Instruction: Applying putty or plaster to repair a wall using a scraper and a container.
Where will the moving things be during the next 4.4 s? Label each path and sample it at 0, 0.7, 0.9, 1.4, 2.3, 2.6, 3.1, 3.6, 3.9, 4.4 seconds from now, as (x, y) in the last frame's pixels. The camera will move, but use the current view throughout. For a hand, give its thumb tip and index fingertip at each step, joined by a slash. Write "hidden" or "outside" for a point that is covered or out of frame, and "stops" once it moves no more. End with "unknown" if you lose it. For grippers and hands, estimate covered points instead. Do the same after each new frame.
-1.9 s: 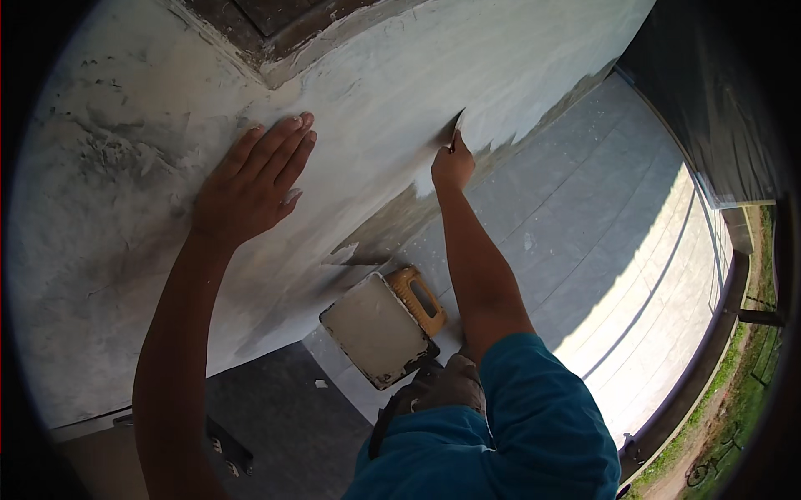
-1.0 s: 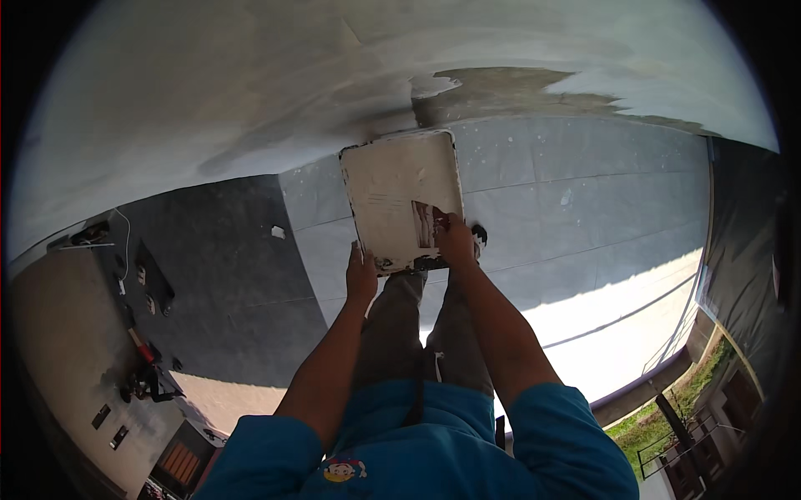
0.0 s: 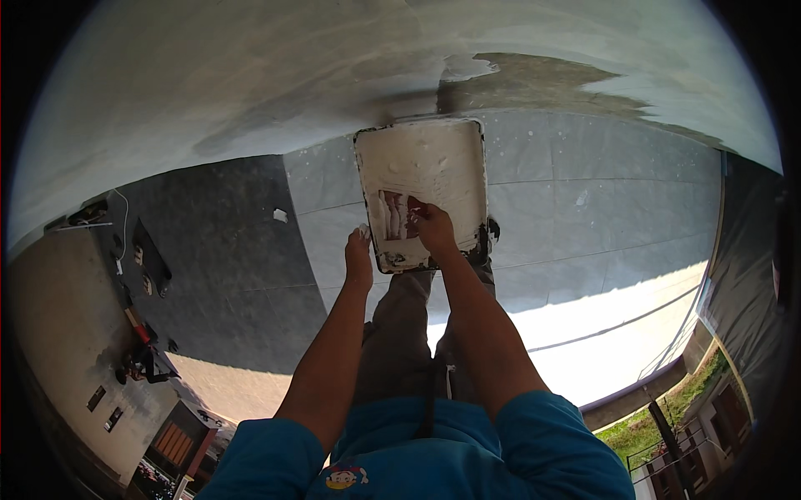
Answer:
red-handled putty scraper: (398, 215) (430, 208) (427, 209) (437, 207) (403, 193) (394, 185) (398, 205) (425, 148) (391, 202) (400, 153)
right hand: (414, 217)/(415, 210) (447, 220)/(444, 208) (446, 219)/(443, 207) (450, 216)/(447, 206) (413, 191)/(416, 187) (412, 185)/(415, 181) (414, 219)/(407, 210) (437, 157)/(436, 151) (406, 212)/(400, 206) (413, 162)/(410, 158)

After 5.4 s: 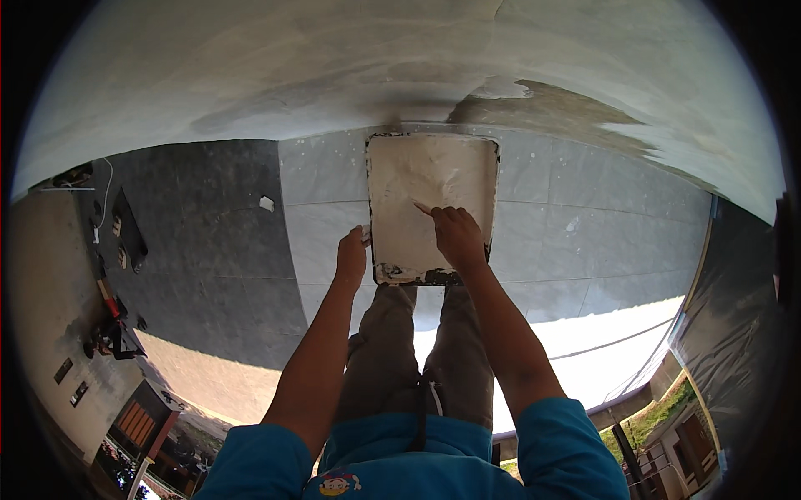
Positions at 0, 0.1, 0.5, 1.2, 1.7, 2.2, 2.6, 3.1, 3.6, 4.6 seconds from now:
red-handled putty scraper: (424, 209) (419, 206) (435, 208) (403, 221) (398, 221) (400, 225) (400, 222) (414, 225) (441, 222) (469, 232)
left hand: (358, 228)/(368, 229) (357, 228)/(368, 229) (356, 228)/(370, 230) (355, 230)/(366, 232) (357, 229)/(366, 231) (357, 229)/(364, 232) (356, 230)/(366, 232) (358, 231)/(367, 232) (341, 241)/(354, 241) (324, 272)/(336, 267)
right hand: (438, 220)/(435, 211) (434, 222)/(432, 214) (446, 218)/(450, 212) (412, 226)/(416, 221) (408, 224)/(409, 221) (412, 229)/(414, 223) (411, 227)/(415, 222) (425, 224)/(422, 220) (452, 226)/(448, 222) (483, 247)/(481, 231)

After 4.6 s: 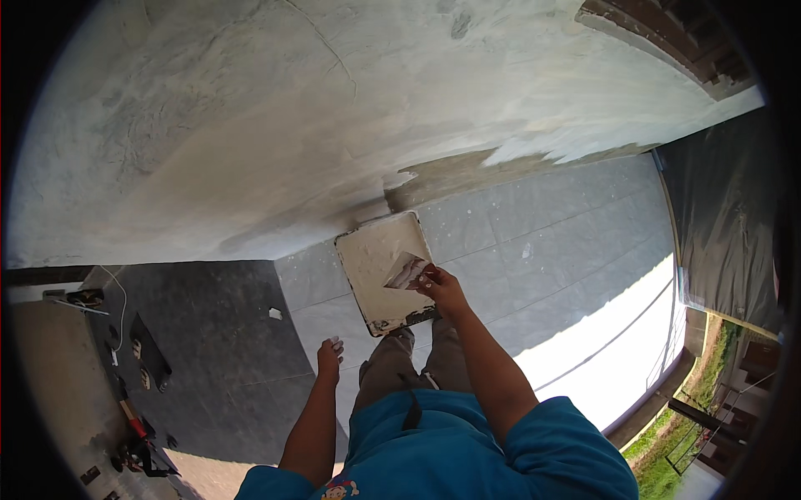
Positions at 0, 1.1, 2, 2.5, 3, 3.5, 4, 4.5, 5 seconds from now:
red-handled putty scraper: (411, 272) (546, 190) (550, 154) (553, 145) (547, 128) (518, 150) (522, 156) (513, 166) (535, 155)
left hand: (329, 337)/(338, 335) (492, 202)/(484, 194) (546, 132)/(553, 117) (542, 129)/(551, 119) (544, 135)/(552, 126) (543, 137)/(550, 125) (519, 139)/(528, 128) (515, 151)/(522, 138) (521, 151)/(526, 138)
right hand: (422, 278)/(419, 269) (551, 198)/(546, 189) (545, 155)/(541, 153) (545, 148)/(540, 147) (537, 137)/(538, 131) (515, 152)/(506, 157) (518, 165)/(516, 162) (506, 174)/(503, 169) (530, 159)/(525, 159)

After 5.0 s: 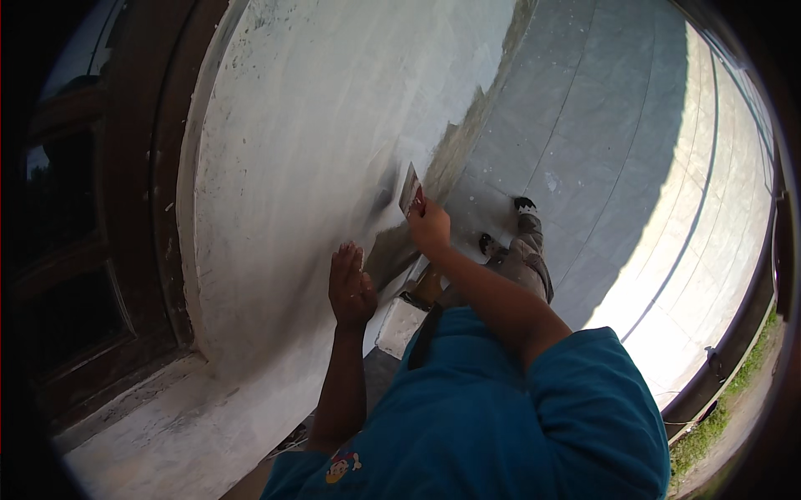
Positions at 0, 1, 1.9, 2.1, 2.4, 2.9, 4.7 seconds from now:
red-handled putty scraper: (412, 192) (367, 225) (387, 185) (348, 228) (373, 182) (376, 189) (394, 177)
left hand: (363, 276)/(360, 251) (348, 300)/(331, 271) (348, 301)/(322, 274) (353, 301)/(327, 274) (363, 280)/(339, 255) (363, 275)/(341, 251) unknown
right hand: (408, 212)/(409, 207) (391, 249)/(382, 224) (389, 233)/(379, 205) (371, 254)/(361, 228) (386, 218)/(382, 191) (385, 223)/(383, 200) (398, 199)/(397, 185)

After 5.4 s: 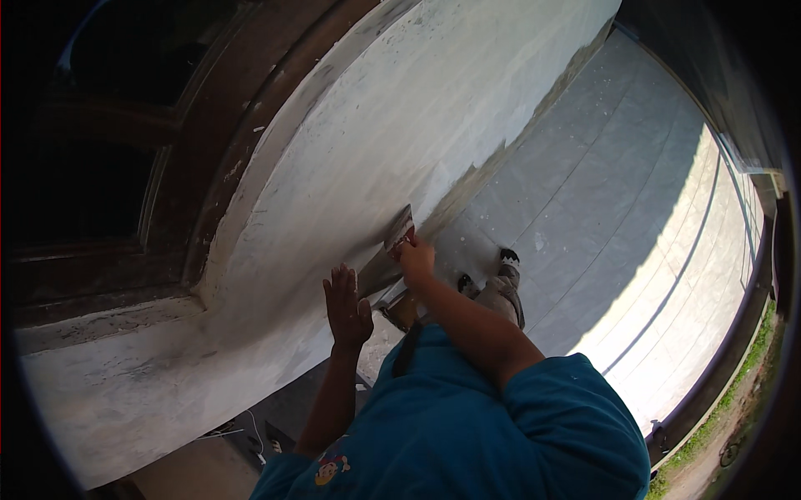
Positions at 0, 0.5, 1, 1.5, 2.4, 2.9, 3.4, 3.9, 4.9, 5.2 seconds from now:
red-handled putty scraper: (400, 230) (431, 215) (399, 223) (494, 192) (493, 128) (492, 141) (486, 128) (446, 156) (435, 174) (459, 148)
right hand: (403, 243)/(401, 239) (429, 223)/(426, 217) (416, 236)/(407, 228) (503, 193)/(497, 189) (487, 145)/(484, 142) (487, 160)/(487, 150) (487, 150)/(486, 149) (444, 177)/(445, 177) (446, 181)/(443, 189) (453, 166)/(452, 171)

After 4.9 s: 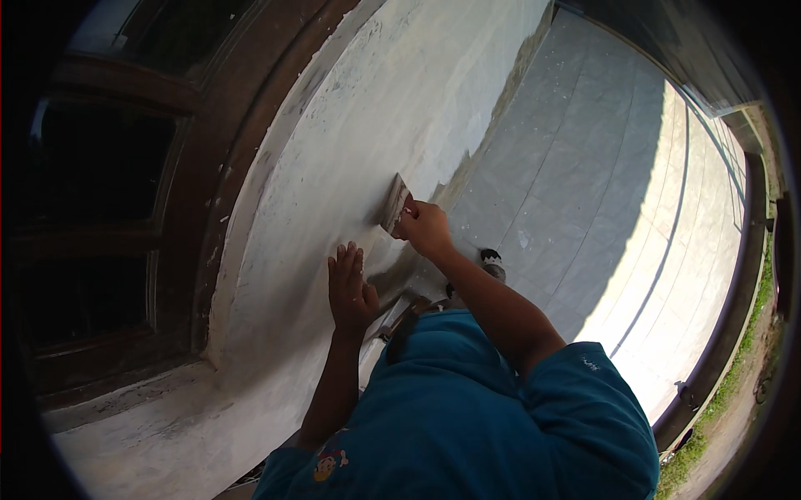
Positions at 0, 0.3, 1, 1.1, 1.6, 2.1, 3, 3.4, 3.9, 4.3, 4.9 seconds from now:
red-handled putty scraper: (397, 207) (415, 176) (395, 251) (414, 221) (447, 205) (446, 115) (442, 149) (450, 122) (445, 111) (428, 129) (435, 127)
right hand: (407, 212)/(408, 220) (412, 195)/(413, 200) (403, 264)/(399, 254) (410, 237)/(407, 233) (458, 209)/(451, 210) (441, 126)/(440, 136) (448, 147)/(442, 151) (461, 118)/(454, 124) (455, 109)/(450, 115) (441, 116)/(431, 124) (455, 118)/(447, 120)

